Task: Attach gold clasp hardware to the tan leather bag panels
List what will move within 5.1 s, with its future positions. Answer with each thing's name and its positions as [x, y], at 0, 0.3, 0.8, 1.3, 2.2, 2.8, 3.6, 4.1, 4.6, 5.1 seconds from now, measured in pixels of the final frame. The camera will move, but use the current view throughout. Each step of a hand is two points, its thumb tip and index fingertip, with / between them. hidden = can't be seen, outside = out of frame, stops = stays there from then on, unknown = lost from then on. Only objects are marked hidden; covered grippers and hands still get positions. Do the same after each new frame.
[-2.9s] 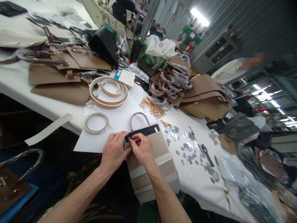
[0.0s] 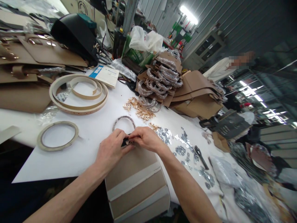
dark flat metal tool: [201, 157] [201, 157] [201, 156] [200, 156] [157, 140] [152, 135] [150, 129] [157, 134] [154, 148] [147, 147]
left hand: [131, 144]/[126, 141] [131, 144]/[126, 138] [133, 143]/[140, 134] [146, 140]/[143, 134] [143, 139]/[142, 136] [141, 140]/[141, 138] [140, 140]/[140, 135] [142, 142]/[140, 134] [132, 150]/[132, 139] [131, 148]/[131, 139]
right hand: [131, 140]/[127, 141] [129, 141]/[127, 140] [206, 152]/[204, 150] [202, 155]/[202, 155] [170, 129]/[163, 140] [155, 124]/[153, 135] [153, 118]/[153, 129] [161, 124]/[160, 134] [161, 139]/[156, 150] [148, 135]/[144, 147]

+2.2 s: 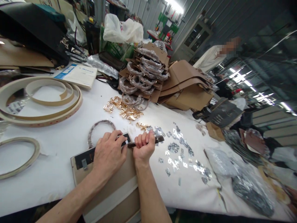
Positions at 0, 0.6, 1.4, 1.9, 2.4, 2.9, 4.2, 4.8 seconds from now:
tan leather bag panel with handle: [116, 186] [114, 186] [114, 186] [114, 188] [116, 196] [115, 194] [112, 200] [111, 202]
dark flat metal tool: [146, 142] [139, 137] [136, 131] [143, 135] [140, 153] [131, 152] [123, 147] [123, 149]
left hand: [126, 144]/[126, 140] [124, 145]/[125, 143] [124, 146]/[123, 140] [126, 148]/[123, 139] [113, 159]/[112, 146] [112, 157]/[112, 146] [109, 158]/[111, 147] [106, 157]/[110, 151]
right hand: [153, 130]/[148, 142] [135, 126]/[135, 138] [132, 119]/[135, 132] [141, 125]/[143, 137] [137, 146]/[134, 160] [123, 143]/[121, 156] [110, 139]/[114, 153] [106, 143]/[107, 157]

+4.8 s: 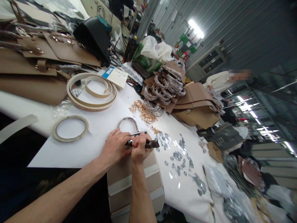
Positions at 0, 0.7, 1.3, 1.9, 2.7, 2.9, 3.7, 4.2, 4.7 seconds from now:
dark flat metal tool: [142, 144] [142, 133] [141, 139] [164, 147] [124, 165] [131, 165] [142, 167] [134, 172] [135, 164]
left hand: [131, 146]/[134, 142] [133, 148]/[131, 139] [130, 146]/[131, 141] [120, 156]/[125, 137] [116, 153]/[120, 142] [117, 155]/[122, 141] [123, 157]/[130, 149] stops
right hand: [142, 134]/[139, 144] [141, 121]/[140, 131] [140, 128]/[139, 140] [162, 139]/[162, 136] [122, 156]/[119, 164] [132, 157]/[128, 166] [146, 158]/[140, 169] [133, 165]/[129, 171] unknown

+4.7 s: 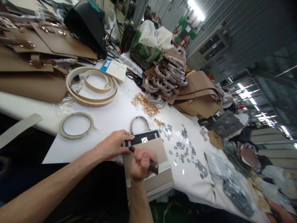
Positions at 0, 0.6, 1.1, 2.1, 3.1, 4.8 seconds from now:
dark flat metal tool: [141, 154] [139, 147] [137, 146] hidden [159, 153] hidden
long strip of beige tape: [18, 128] [18, 128] [18, 128] [18, 128] [18, 128] [36, 126]
left hand: [130, 150]/[136, 140] [129, 150]/[135, 140] [128, 147]/[133, 140] [127, 146]/[132, 140] [125, 146]/[131, 140] [36, 127]/[31, 137]

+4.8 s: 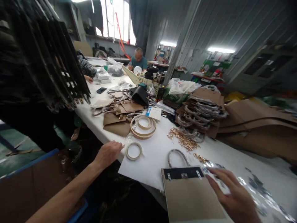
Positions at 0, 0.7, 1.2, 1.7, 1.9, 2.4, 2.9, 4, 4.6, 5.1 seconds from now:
long strip of beige tape: [122, 147] [139, 165] [143, 175] [172, 187] [173, 183] [171, 184] [170, 184] [163, 190] [162, 201] [157, 195]
small piece of beige tape: hidden hidden hidden [206, 170] [201, 172] [198, 172] stops
left hand: [122, 148]/[119, 153] [148, 167]/[150, 168] [149, 175]/[146, 175] [175, 187]/[172, 184] [178, 182]/[174, 182] unknown
right hand: [208, 177]/[207, 169] [149, 168]/[147, 165] [155, 182]/[156, 182] [209, 174]/[210, 175] [202, 173]/[203, 174] [196, 173]/[196, 169] [199, 175]/[200, 178] [172, 193]/[170, 192] [174, 179]/[174, 179] [170, 177]/[170, 175]

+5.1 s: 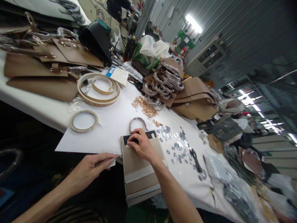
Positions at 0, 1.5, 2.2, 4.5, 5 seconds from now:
long strip of beige tape: [111, 163] [122, 144] [128, 151] hidden hidden
left hand: [113, 160]/[117, 158] [125, 143]/[126, 140] [127, 150]/[131, 140] unknown
right hand: [129, 143]/[129, 141] [130, 150]/[128, 141] [131, 157]/[133, 143] [142, 142]/[138, 137] [133, 154]/[140, 137]

